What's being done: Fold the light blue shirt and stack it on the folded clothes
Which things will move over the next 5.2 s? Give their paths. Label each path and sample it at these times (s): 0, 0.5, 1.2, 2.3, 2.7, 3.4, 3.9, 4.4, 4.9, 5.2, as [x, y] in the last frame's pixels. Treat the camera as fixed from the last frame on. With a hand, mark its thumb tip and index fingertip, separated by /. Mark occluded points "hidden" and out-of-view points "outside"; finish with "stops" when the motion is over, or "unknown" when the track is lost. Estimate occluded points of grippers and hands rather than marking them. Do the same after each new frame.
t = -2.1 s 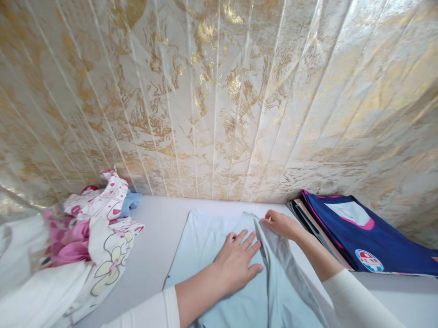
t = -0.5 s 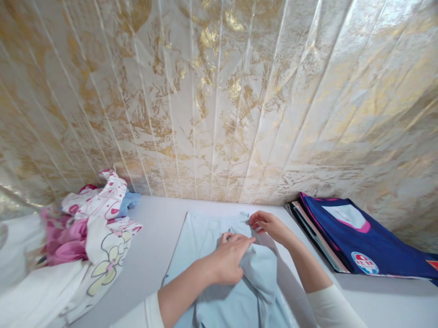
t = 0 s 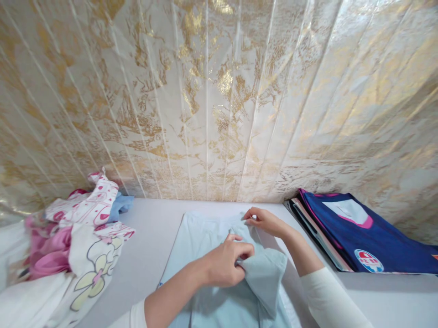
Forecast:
light blue shirt: [222, 273] [223, 270] [223, 287] [224, 278] [224, 269] [225, 271] [220, 282] [220, 286] stops
left hand: [239, 271]/[244, 267] [206, 259]/[225, 260] [195, 277]/[213, 269] [241, 291]/[249, 262] [260, 285]/[260, 252] [260, 285]/[257, 250] [220, 252]/[216, 227] [208, 265]/[223, 242] [235, 291]/[237, 258] [249, 295]/[253, 288]
right hand: [249, 220]/[244, 220] [256, 214]/[250, 217] [248, 241]/[244, 228] [254, 234]/[246, 221] [258, 213]/[253, 216] [256, 211]/[247, 207] [230, 237]/[231, 221] [244, 265]/[236, 257] [262, 295]/[253, 293] [264, 290]/[257, 283]

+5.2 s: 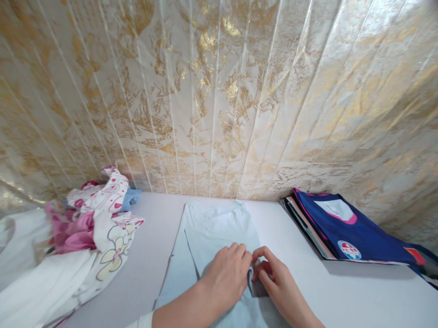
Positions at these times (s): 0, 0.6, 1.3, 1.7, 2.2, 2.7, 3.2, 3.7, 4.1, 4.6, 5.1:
light blue shirt: [220, 267] [220, 267] [222, 264] [221, 267] [224, 271] [221, 275] [221, 279] [221, 288] [221, 283] stops
left hand: [246, 274]/[249, 269] [256, 307]/[258, 283] [244, 282]/[248, 275] [217, 246]/[217, 225] [226, 276]/[231, 248] [201, 278]/[219, 258] [204, 291]/[206, 297] [197, 288]/[207, 287] [198, 292]/[199, 295] [196, 297]/[206, 304] [186, 297]/[208, 305]
right hand: [259, 271]/[253, 265] [267, 273]/[255, 262] [231, 248]/[229, 228] [227, 249]/[229, 227] [227, 249]/[229, 227] [219, 276]/[213, 246] [219, 296]/[210, 260] [222, 281]/[212, 279] [222, 294]/[210, 294] [218, 289]/[209, 291] [217, 290]/[208, 296]

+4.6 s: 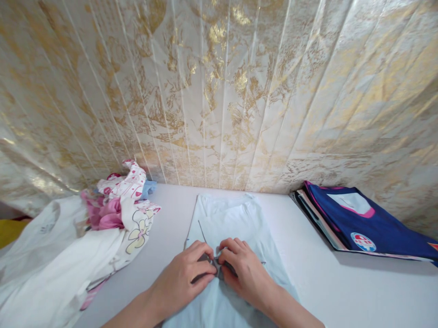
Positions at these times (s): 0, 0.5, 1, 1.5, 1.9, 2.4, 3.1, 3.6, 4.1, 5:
light blue shirt: [231, 262] [230, 263] [230, 263] [229, 259] [229, 253] [231, 242] stops
left hand: [209, 272]/[218, 278] [200, 272]/[219, 279] [200, 270]/[216, 268] [207, 266]/[222, 269] [234, 254]/[235, 230] [266, 256]/[262, 229] [268, 262]/[268, 238] [268, 262]/[269, 238] [262, 250]/[258, 228] [204, 199]/[211, 191]
right hand: [228, 268]/[220, 268] [227, 269]/[220, 272] [232, 271]/[214, 276] [258, 238]/[244, 232] [236, 256]/[239, 229] [256, 210]/[249, 203] [255, 198]/[256, 197] [258, 197]/[257, 198] [256, 216]/[249, 208] [242, 220]/[242, 204]

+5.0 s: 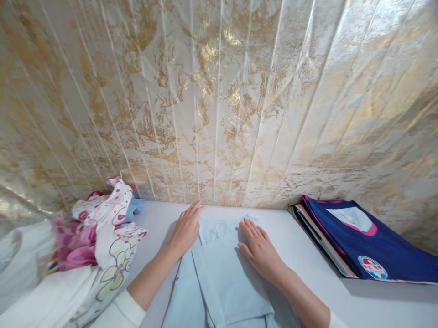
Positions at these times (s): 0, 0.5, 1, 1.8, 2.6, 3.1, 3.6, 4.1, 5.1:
light blue shirt: [229, 276] [227, 275] [227, 275] [228, 275] [229, 273] [230, 274] [231, 274] [232, 280] outside
left hand: [197, 221]/[205, 210] [198, 217]/[200, 220] [196, 212]/[202, 214] [253, 277]/[247, 245] [274, 276]/[264, 245] [273, 270]/[259, 240] [273, 271]/[259, 239] [255, 256]/[244, 230] outside
right hand: [240, 243]/[239, 224] [221, 255]/[215, 239] [217, 248]/[214, 231] [249, 229]/[247, 215] [260, 216]/[252, 219] [263, 213]/[254, 216] [258, 211]/[254, 216] [250, 226]/[247, 212] outside

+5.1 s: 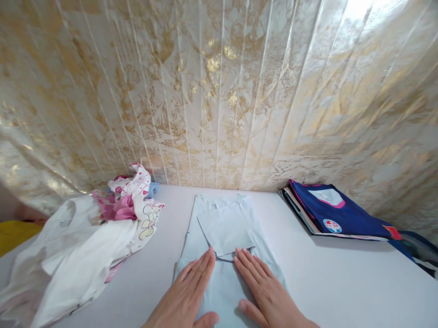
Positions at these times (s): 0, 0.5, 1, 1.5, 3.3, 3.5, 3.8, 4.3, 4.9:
left hand: [218, 317]/[216, 264] [182, 283]/[188, 258] [178, 283]/[190, 284] [187, 270]/[189, 275] unknown
right hand: [240, 302]/[234, 259] [237, 294]/[219, 272] [215, 251]/[207, 251] [210, 266]/[204, 264] [210, 248]/[202, 245] [239, 257]/[226, 246] unknown

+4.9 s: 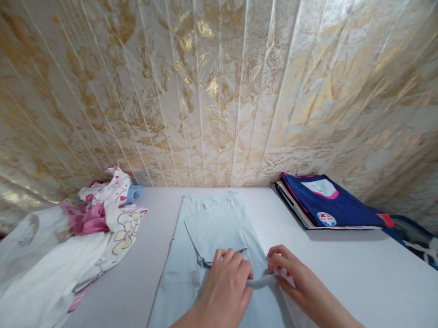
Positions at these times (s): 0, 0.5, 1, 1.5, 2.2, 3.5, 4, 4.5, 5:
left hand: [252, 290]/[251, 285] [244, 266]/[252, 269] [251, 267]/[252, 275] [253, 272]/[255, 270] [235, 326]/[243, 304] [165, 286]/[171, 291] [174, 291]/[175, 296] [176, 280]/[171, 288] [174, 273]/[176, 278]
right hand: [284, 281]/[271, 279] [271, 289]/[270, 290] [268, 269]/[274, 279] [266, 271]/[263, 263] [244, 302]/[240, 267] [195, 268]/[190, 272] [200, 266]/[194, 272] [201, 269]/[198, 277] [192, 265]/[193, 269]

